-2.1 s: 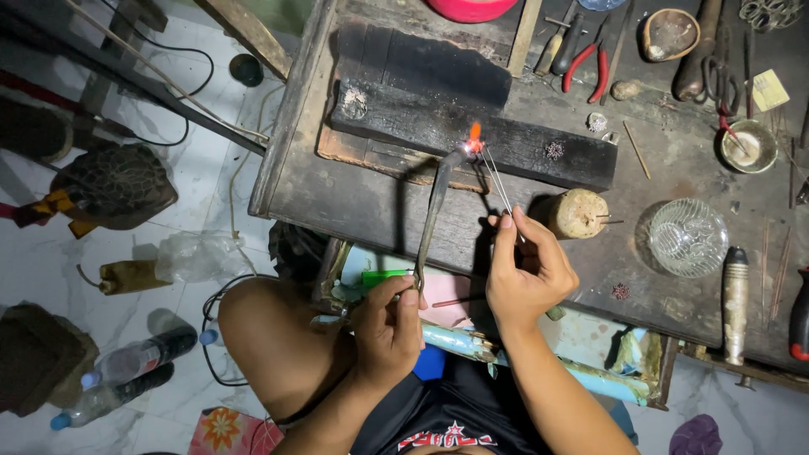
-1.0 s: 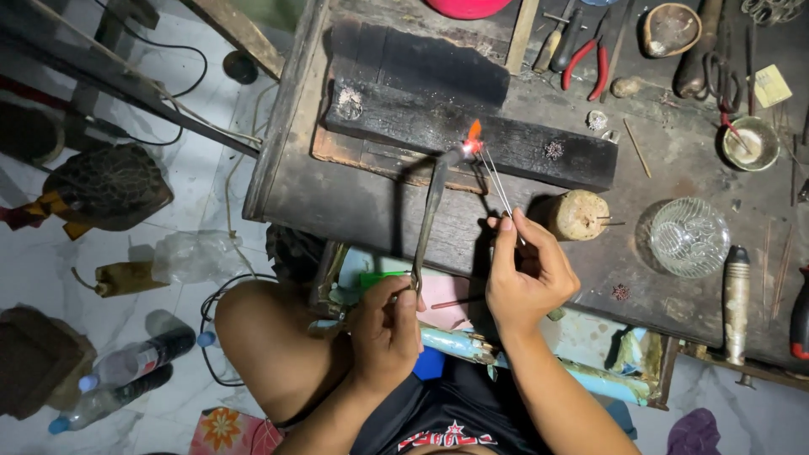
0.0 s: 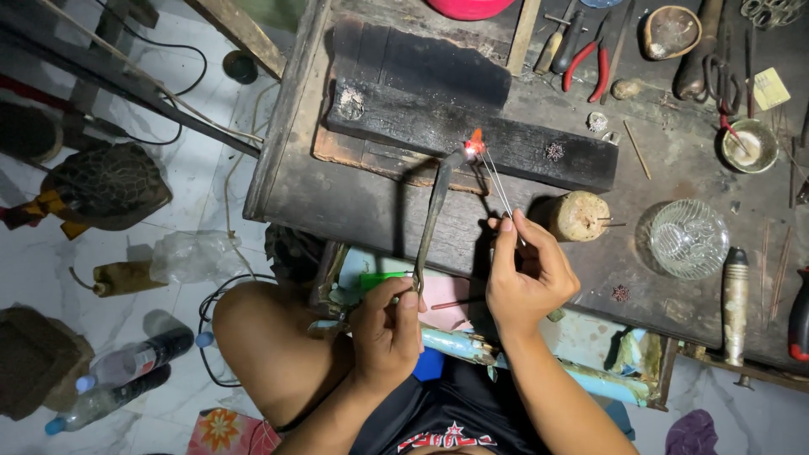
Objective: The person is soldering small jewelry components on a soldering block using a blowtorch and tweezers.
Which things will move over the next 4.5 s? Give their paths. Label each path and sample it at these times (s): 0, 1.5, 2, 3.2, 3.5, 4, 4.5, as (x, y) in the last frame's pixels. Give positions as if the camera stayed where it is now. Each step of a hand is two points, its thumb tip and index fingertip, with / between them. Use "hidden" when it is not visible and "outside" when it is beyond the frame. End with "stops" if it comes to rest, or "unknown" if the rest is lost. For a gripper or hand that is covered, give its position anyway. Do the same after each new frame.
metal blowtorch: (430, 221) (432, 217) (431, 218) (430, 218) (430, 219) (307, 220) (206, 72)
metal tweezers: (499, 190) (499, 188) (499, 189) (500, 189) (503, 189) (501, 202) (497, 231)
left hand: (408, 300)/(409, 283) (409, 299)/(410, 283) (410, 298)/(411, 281) (408, 297)/(409, 282) (410, 296)/(409, 281) (308, 305)/(313, 288) (233, 60)/(225, 54)
right hand: (513, 221)/(516, 217) (513, 221)/(517, 216) (514, 220)/(517, 216) (515, 221)/(518, 217) (517, 222)/(520, 218) (516, 231)/(516, 231) (505, 263)/(510, 286)

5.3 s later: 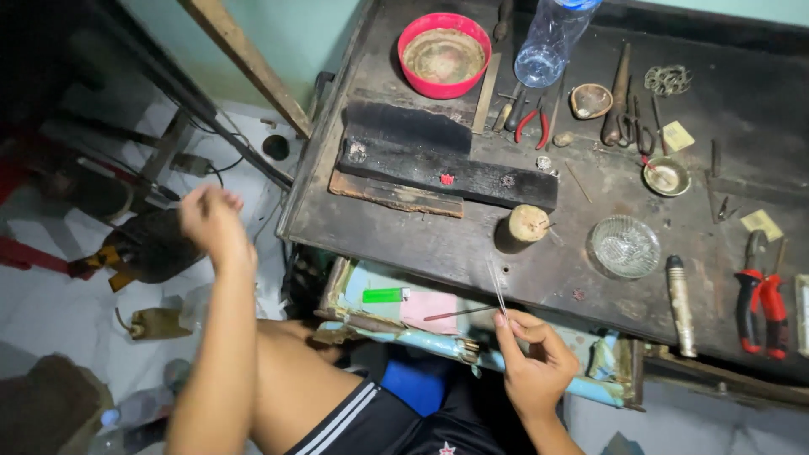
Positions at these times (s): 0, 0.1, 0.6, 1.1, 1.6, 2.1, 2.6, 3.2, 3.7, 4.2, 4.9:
metal tweezers: (498, 294) (470, 277) (465, 237) (399, 144) (415, 154) (419, 156) (413, 156) (414, 162) (415, 153) (417, 153) (406, 165)
left hand: (226, 193)/(224, 187) (308, 244)/(319, 256) (458, 254)/(468, 252) (368, 140)/(386, 138) (397, 149)/(405, 154) (401, 151)/(411, 158) (389, 152)/(399, 160) (395, 159)/(400, 165) (395, 151)/(403, 155) (398, 145)/(405, 155) (382, 160)/(393, 169)
right hand: (499, 319)/(508, 339) (469, 297)/(479, 318) (457, 275)/(462, 285) (519, 434)/(563, 453) (518, 435)/(554, 452) (528, 438)/(566, 453) (527, 438)/(563, 451) (525, 437)/(567, 451) (525, 437)/(568, 449) (493, 432)/(506, 441) (423, 357)/(428, 360)

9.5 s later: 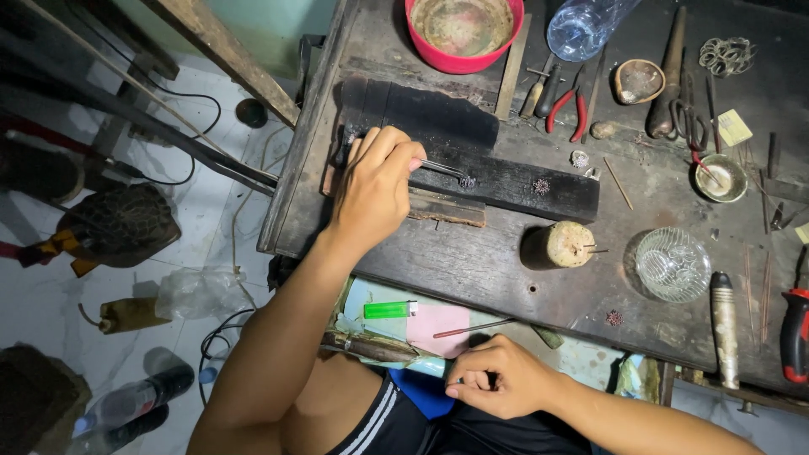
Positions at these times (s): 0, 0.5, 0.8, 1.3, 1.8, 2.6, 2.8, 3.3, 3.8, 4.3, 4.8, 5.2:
metal tweezers: (432, 167) (432, 167) (434, 165) (433, 171) (460, 224) (434, 249) (435, 261) (439, 275) (443, 273) stops
ribbed clear glass bowl: (673, 264) (673, 264) (673, 264) (673, 264) (673, 264) (631, 277) (610, 298) (529, 297) (497, 279) stops
left hand: (399, 158)/(416, 166) (400, 162)/(416, 169) (401, 160)/(418, 163) (405, 176)/(413, 168) (449, 226)/(449, 226) (435, 248)/(430, 248) (443, 259)/(435, 260) (450, 274)/(442, 276) stops
right hand: (445, 389)/(453, 391) (445, 390)/(452, 391) (446, 389)/(453, 391) (466, 386)/(467, 385) (643, 286)/(700, 260) (588, 293)/(688, 247) (570, 312)/(673, 269) (492, 321)/(580, 276) (467, 301)/(548, 262) (464, 301)/(542, 265) stops

